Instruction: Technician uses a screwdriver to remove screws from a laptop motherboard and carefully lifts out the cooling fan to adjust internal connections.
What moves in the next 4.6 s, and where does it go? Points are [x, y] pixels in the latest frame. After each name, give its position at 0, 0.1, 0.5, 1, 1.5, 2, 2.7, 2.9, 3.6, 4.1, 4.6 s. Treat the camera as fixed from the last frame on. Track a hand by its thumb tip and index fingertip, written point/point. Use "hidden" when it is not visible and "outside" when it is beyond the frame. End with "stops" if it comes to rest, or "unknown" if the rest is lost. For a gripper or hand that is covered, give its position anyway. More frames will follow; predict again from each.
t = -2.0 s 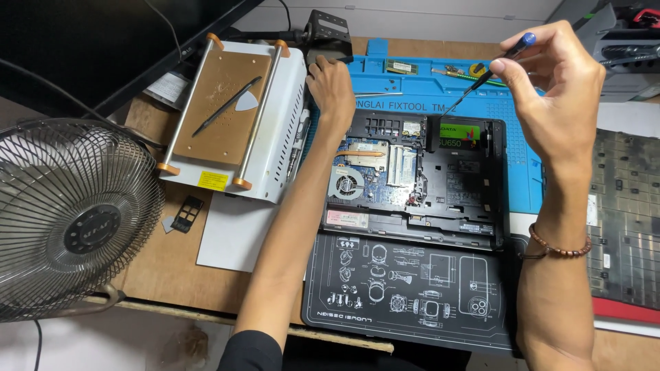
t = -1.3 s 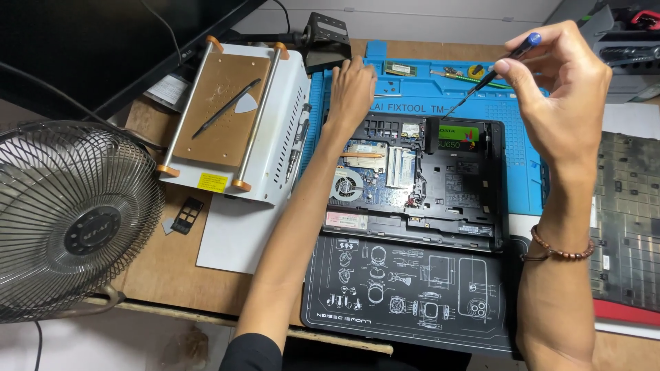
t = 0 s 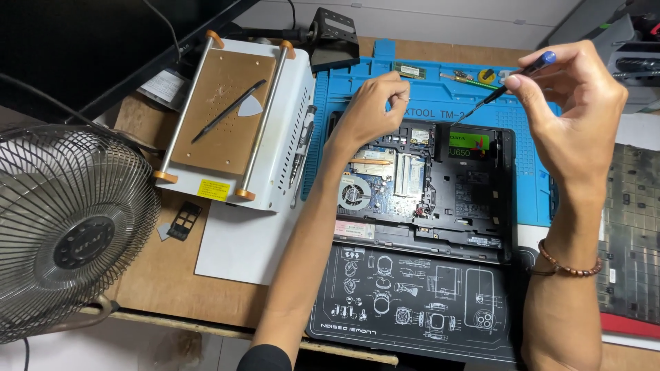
black precision screwdriver with blue cap: [501, 91] [499, 91] [505, 92] [513, 96] [498, 105] [492, 103] [481, 112] [487, 116] [511, 122] [594, 107] outside
left hand: [396, 101]/[389, 109] [397, 101]/[390, 109] [411, 102]/[408, 111] [455, 117]/[470, 117] [475, 131]/[464, 125] [470, 122]/[473, 114] [466, 134]/[470, 124] [476, 139]/[472, 140] [500, 151]/[478, 153] [492, 142]/[480, 143] [491, 157]/[478, 150]
right hand: [507, 72]/[526, 68] [506, 73]/[525, 68] [514, 74]/[535, 70] [523, 74]/[548, 71] [502, 87]/[517, 82] [501, 85]/[512, 79] [486, 96]/[505, 90] [491, 97]/[509, 90] [526, 101]/[561, 88] [595, 77]/[603, 82] outside

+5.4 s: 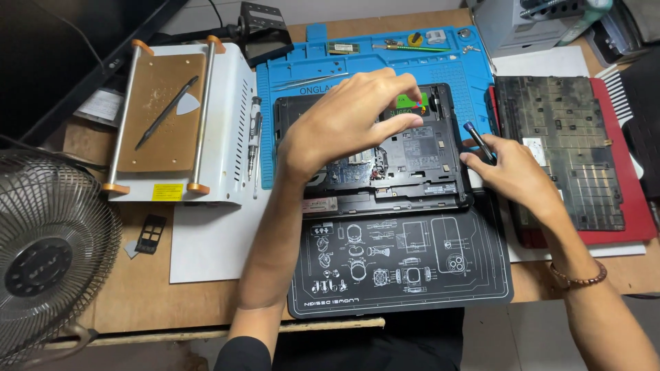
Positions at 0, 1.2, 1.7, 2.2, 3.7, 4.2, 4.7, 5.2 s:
black precision screwdriver with blue cap: [485, 148] [473, 139] [478, 141] [494, 127] [555, 99] [532, 96] [515, 100] [502, 99]
left hand: [421, 121]/[414, 109] [439, 141]/[434, 122] [437, 139]/[431, 121] [438, 142]/[431, 122] [444, 150]/[437, 130] [469, 142]/[467, 129] [453, 130]/[451, 118] [454, 131]/[450, 118]
right hand: [464, 156]/[468, 154] [461, 153]/[464, 128] [463, 149]/[472, 129] [497, 141]/[502, 125] [557, 103]/[559, 106] [549, 78]/[596, 55] [529, 85]/[558, 73] [505, 84]/[541, 67]

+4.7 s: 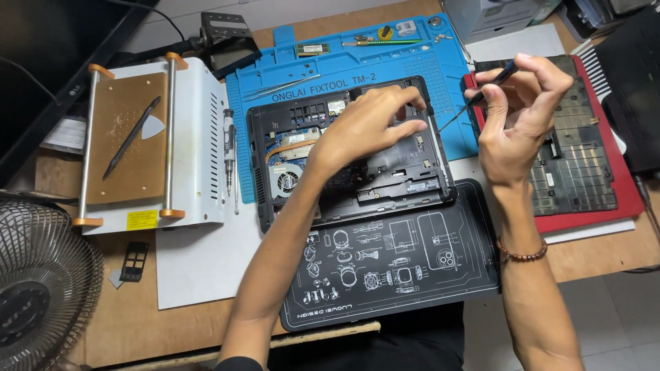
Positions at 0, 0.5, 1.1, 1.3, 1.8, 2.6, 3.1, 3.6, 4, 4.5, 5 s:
black precision screwdriver with blue cap: [481, 95] [469, 94] [473, 99] [472, 96] [476, 88] [476, 82] [474, 82] [475, 81] [475, 84] [474, 75] [496, 35]
left hand: [425, 128]/[422, 115] [427, 128]/[422, 115] [441, 123]/[442, 116] [453, 113]/[463, 91] [476, 103]/[490, 92] [483, 99]/[494, 95] [472, 93]/[479, 93] [473, 99]/[469, 101] [469, 100]/[460, 105] [460, 121]/[440, 102] [428, 100]/[424, 108]
right hand: [493, 77]/[519, 64] [471, 77]/[503, 57] [492, 94]/[498, 76] [492, 89]/[482, 79] [501, 67]/[478, 73] [487, 75]/[479, 64] [487, 75]/[474, 66] [489, 80]/[478, 67] [491, 78]/[481, 57] [489, 58]/[472, 46] [521, 11]/outside

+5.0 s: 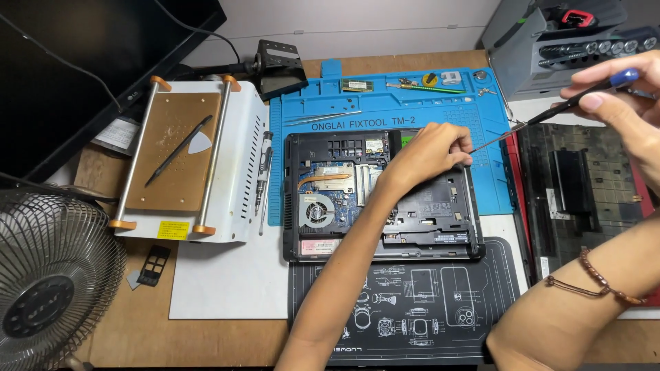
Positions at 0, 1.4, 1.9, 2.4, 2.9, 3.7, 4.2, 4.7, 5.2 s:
black precision screwdriver with blue cap: [552, 111] [554, 105] [549, 125] [545, 128] [536, 139] [521, 177] [517, 182] [525, 196] [532, 199]
left hand: [468, 155]/[463, 163] [360, 105]/[363, 105] [361, 106]/[365, 102] [344, 128]/[344, 94] [344, 131]/[338, 94] [339, 129]/[343, 99] [348, 127]/[357, 96] [510, 203]/[532, 197] [531, 225]/[548, 208]
right hand: [581, 93]/[583, 76] [579, 85]/[581, 69] [561, 109]/[570, 95] [556, 110]/[565, 95] [550, 122]/[554, 112] [532, 165]/[529, 157] [528, 177]/[527, 170] [546, 196]/[529, 192] [557, 200]/[528, 193]

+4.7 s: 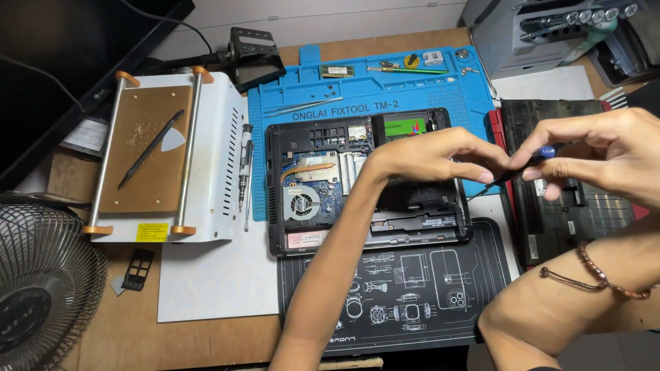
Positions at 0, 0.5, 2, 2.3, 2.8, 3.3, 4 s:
black precision screwdriver with blue cap: [509, 174] [517, 176] [517, 172] [518, 174] [505, 163] [544, 96] [539, 81]
left hand: [495, 182]/[516, 175] [516, 202]/[533, 184] [515, 191]/[527, 184] [517, 198]/[536, 182] [490, 204]/[486, 168] [448, 153]/[447, 156] [454, 131]/[452, 129]
right hand: [530, 172]/[514, 169] [541, 176]/[512, 171] [541, 181]/[511, 168] [547, 168]/[513, 164] [526, 159]/[495, 153] [566, 83]/[554, 72] [578, 60]/[570, 51]

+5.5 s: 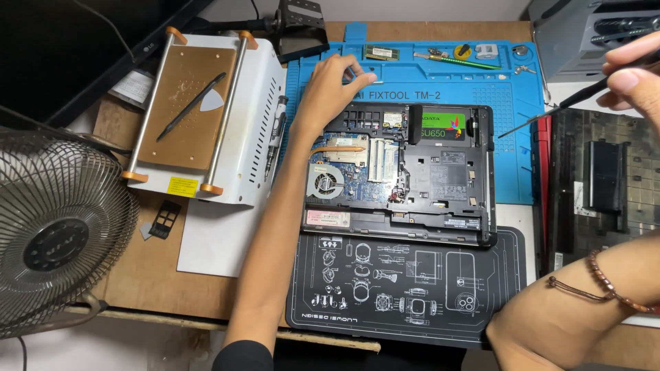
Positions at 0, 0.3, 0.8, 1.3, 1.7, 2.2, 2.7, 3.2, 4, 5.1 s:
black precision screwdriver with blue cap: [588, 92] [557, 102] [429, 95] [330, 134] [326, 137] [324, 139] [333, 141] [334, 148] [331, 146] [335, 142]
left hand: [374, 78]/[361, 86] [338, 109]/[336, 105] [305, 111]/[314, 100] [308, 118]/[321, 114] [324, 136]/[337, 132] [321, 140]/[336, 137] [335, 162]/[345, 154] [333, 165]/[344, 161] [334, 161]/[338, 163] [334, 159]/[340, 161]
right hand: [616, 71]/[611, 59] [578, 78]/[579, 63] [440, 80]/[441, 68] [330, 127]/[335, 120] [326, 132]/[331, 121] [323, 134]/[331, 122] [320, 139]/[329, 124] [326, 150]/[325, 143] [326, 153]/[320, 132] [322, 150]/[321, 136]

